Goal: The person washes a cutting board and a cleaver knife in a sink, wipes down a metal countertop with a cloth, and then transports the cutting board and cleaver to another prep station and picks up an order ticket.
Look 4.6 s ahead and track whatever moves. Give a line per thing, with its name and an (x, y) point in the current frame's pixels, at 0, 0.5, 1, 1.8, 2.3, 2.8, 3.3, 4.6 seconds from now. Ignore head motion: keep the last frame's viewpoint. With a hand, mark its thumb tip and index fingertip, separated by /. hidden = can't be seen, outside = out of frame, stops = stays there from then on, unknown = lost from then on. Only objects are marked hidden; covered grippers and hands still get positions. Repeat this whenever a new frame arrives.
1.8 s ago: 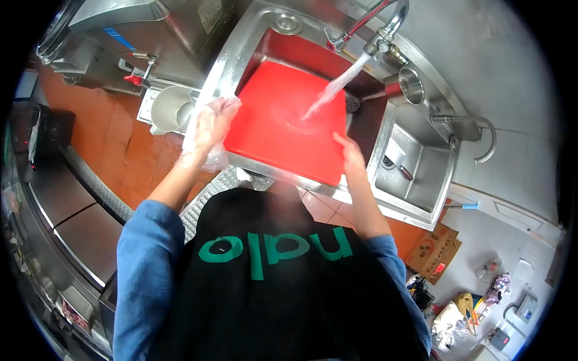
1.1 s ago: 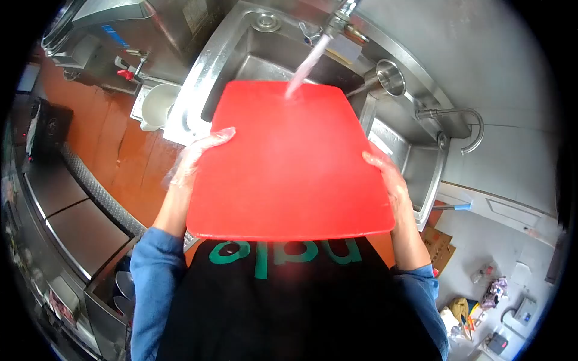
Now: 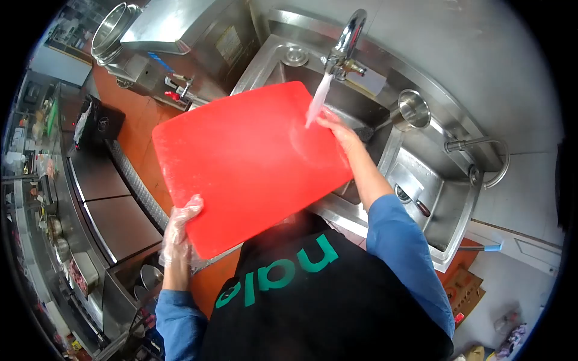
red cutting board: (251, 164) (248, 178) (263, 190) (276, 186) (291, 175) (282, 173) (282, 170) (294, 150)
cleaver with dark handle: (409, 188) (409, 188) (409, 188) (409, 188) (409, 188) (409, 188) (409, 188) (355, 148)
left hand: (197, 203)/(198, 189) (219, 217)/(218, 204) (235, 218)/(230, 210) (258, 205)/(255, 195) (268, 200)/(262, 189) (269, 195)/(264, 186) (271, 196)/(263, 185) (276, 157)/(273, 151)
right hand: (316, 118)/(313, 104) (298, 120)/(302, 115) (305, 151)/(305, 141) (292, 146)/(293, 147) (256, 165)/(248, 155) (238, 140)/(238, 138) (295, 110)/(289, 115) (384, 210)/(394, 190)

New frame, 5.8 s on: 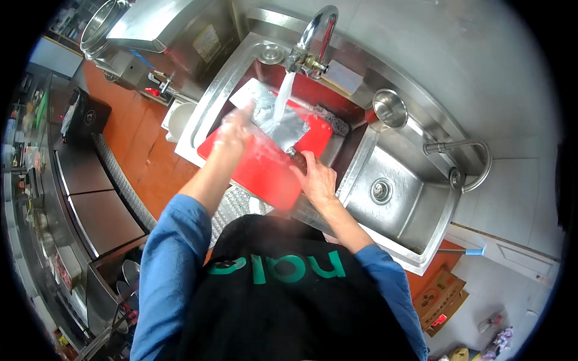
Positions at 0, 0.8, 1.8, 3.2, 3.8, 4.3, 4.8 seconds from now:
cleaver with dark handle: (274, 119) (273, 142) (263, 161) (215, 160) (214, 167) (213, 177) (211, 188)
steel wool scourer: (331, 120) (331, 120) (331, 120) (327, 106) hidden hidden hidden
left hand: (250, 102)/(252, 107) (265, 165)/(278, 174) (251, 193)/(254, 200) (197, 211)/(200, 208) (199, 222)/(203, 227) (203, 233)/(208, 239) (209, 242)/(214, 242)
right hand: (292, 168)/(304, 153) (276, 166)/(266, 176) (306, 114)/(297, 95) (325, 115)/(328, 111) (304, 168)/(303, 166) (268, 119)/(264, 122) (256, 114)/(254, 110)

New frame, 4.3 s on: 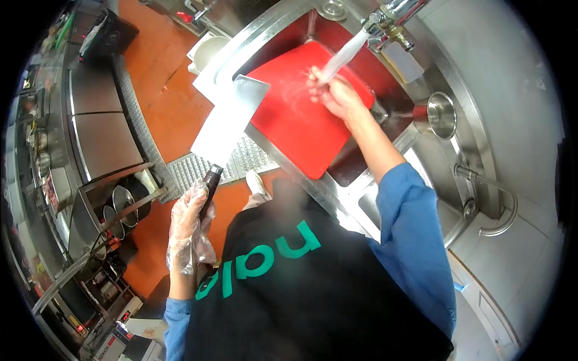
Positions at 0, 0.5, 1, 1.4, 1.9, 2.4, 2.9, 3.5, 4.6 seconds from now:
cleaver with dark handle: (229, 124) (224, 135) (239, 109) (329, 102) (386, 145) (132, 125) (80, 143) (63, 81) (77, 17)
clear plastic glove: hidden hidden hidden hidden hidden (165, 164) hidden hidden (70, 38)
left hand: (202, 189)/(207, 196) (207, 201)/(212, 200) (226, 174)/(231, 173) (299, 124)/(306, 130) (312, 60)/(335, 74) (168, 142)/(172, 144) (99, 179)/(101, 171) (69, 124)/(69, 122) (68, 39)/(69, 39)
right hand: (313, 77)/(307, 78) (296, 67)/(296, 62) (296, 79)/(294, 86) (327, 115)/(326, 111) (380, 201)/(393, 177) (162, 170)/(143, 137) (104, 158)/(88, 145) (70, 91)/(66, 80) (76, 24)/(80, 15)

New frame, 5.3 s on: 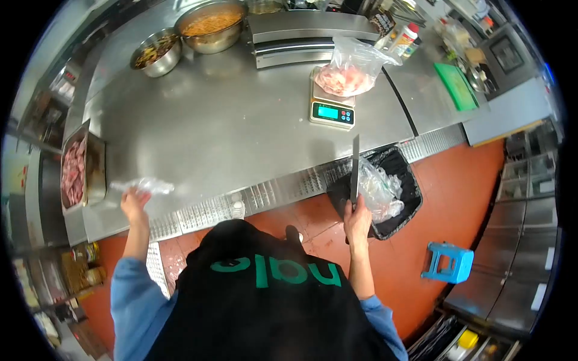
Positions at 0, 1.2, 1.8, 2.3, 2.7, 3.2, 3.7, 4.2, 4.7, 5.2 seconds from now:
cleaver with dark handle: (355, 171) (298, 98) (257, 112) (215, 134) (253, 82) (199, 96) (270, 105) (219, 141) (122, 174) (116, 177)
clear plastic glove: (144, 186) (144, 168) (148, 176) (143, 175) (141, 179) (135, 170) (132, 219) (111, 232) (124, 259) (114, 255)
left hand: (131, 187)/(134, 186) (132, 168)/(134, 168) (136, 176)/(140, 178) (134, 176)/(138, 177) (132, 177)/(136, 178) (127, 172)/(131, 173) (122, 221)/(126, 221) (101, 233)/(106, 231) (116, 262)/(122, 259) (105, 259)/(107, 256)
right hand: (350, 202)/(356, 192) (302, 121)/(304, 124) (271, 137)/(272, 139) (230, 151)/(235, 158) (269, 98)/(274, 96) (222, 106)/(223, 100) (279, 123)/(282, 128) (226, 154)/(235, 169) (129, 181)/(137, 187) (125, 179)/(134, 181)

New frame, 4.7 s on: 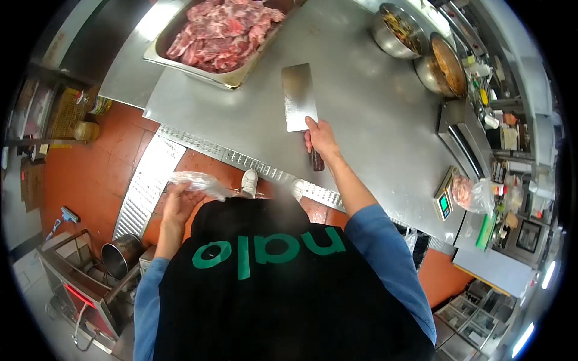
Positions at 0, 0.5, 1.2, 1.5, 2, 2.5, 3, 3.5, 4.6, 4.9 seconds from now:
cleaver with dark handle: (300, 99) (279, 90) (220, 160) (232, 168) (388, 235) (430, 279) (412, 317) (402, 290) (411, 182) (412, 167)
clear plastic glove: (201, 183) (202, 179) (185, 165) (180, 157) (388, 202) (406, 284) (427, 279) hidden hidden hidden
left hand: (188, 182)/(193, 180) (182, 175)/(185, 171) (169, 162)/(185, 155) (158, 153)/(189, 143) (382, 208)/(384, 201) (414, 280)/(411, 280) (437, 275)/(428, 269) (377, 229)/(369, 229) (191, 69)/(198, 70) (225, 84)/(217, 88)
right hand: (306, 118)/(308, 131) (294, 106)/(302, 119) (241, 170)/(256, 179) (255, 182)/(268, 193) (387, 250)/(378, 258) (418, 289)/(411, 289) (405, 319)/(401, 318) (394, 294)/(389, 295) (401, 205)/(396, 209) (408, 193)/(412, 187)

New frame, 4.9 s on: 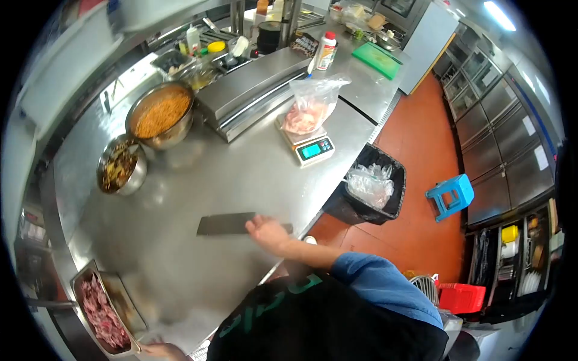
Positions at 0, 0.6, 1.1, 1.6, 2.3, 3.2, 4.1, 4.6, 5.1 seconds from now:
cleaver with dark handle: (228, 224) (268, 222) (372, 187) (405, 175) (415, 133) (421, 117) (437, 123) (457, 159) (456, 207)
white cloth: hidden hidden hidden hidden (410, 42) (383, 36) (471, 105) (449, 155) (474, 191)
left hand: (141, 339)/(145, 337) (273, 231)/(282, 230) (371, 212)/(361, 211) (409, 193)/(407, 194) (417, 135)/(416, 138) (430, 120)/(429, 119) (447, 130)/(447, 132) (465, 161)/(466, 163) (467, 203)/(467, 207)
right hand: (256, 234)/(252, 226) (292, 228)/(289, 231) (402, 254)/(403, 259) (431, 233)/(430, 235) (447, 173)/(447, 176) (376, 41)/(375, 38) (447, 115)/(448, 115) (427, 161)/(423, 162) (444, 202)/(440, 206)

